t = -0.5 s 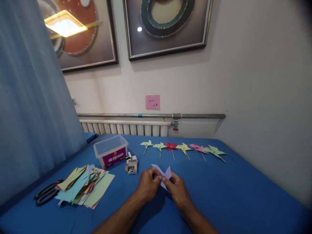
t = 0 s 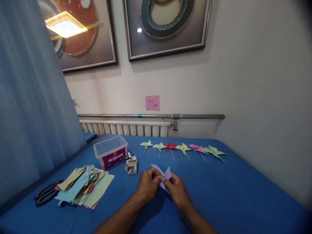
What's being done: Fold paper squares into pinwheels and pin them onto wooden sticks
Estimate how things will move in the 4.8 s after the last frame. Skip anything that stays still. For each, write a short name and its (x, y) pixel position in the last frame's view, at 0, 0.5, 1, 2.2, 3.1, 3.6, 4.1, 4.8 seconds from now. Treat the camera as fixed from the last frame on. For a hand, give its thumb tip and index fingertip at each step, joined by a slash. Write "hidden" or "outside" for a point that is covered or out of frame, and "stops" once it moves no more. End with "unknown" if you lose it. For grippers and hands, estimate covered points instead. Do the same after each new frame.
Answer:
wooden stick: hidden hidden hidden hidden hidden hidden (143, 159) (154, 168)
left hand: (159, 178)/(159, 179) (161, 177)/(160, 177) (163, 177)/(162, 176) (163, 179)/(160, 175) (119, 134)/(117, 136) unknown

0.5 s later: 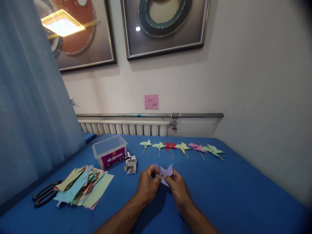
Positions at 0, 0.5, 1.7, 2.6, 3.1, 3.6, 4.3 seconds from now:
purple paper pinwheel: (164, 174) (161, 177) (161, 179) (161, 179) (160, 180) (162, 178) (163, 176)
wooden stick: hidden hidden hidden hidden hidden (143, 159) (153, 167)
left hand: (160, 176)/(159, 176) (163, 176)/(161, 175) (162, 178)/(159, 174) (118, 134)/(116, 135) unknown
right hand: (163, 174)/(163, 171) (160, 175)/(162, 172) (159, 180)/(161, 175) (159, 178)/(158, 176) (159, 177)/(158, 176) (161, 175)/(160, 171) (162, 174)/(162, 171)

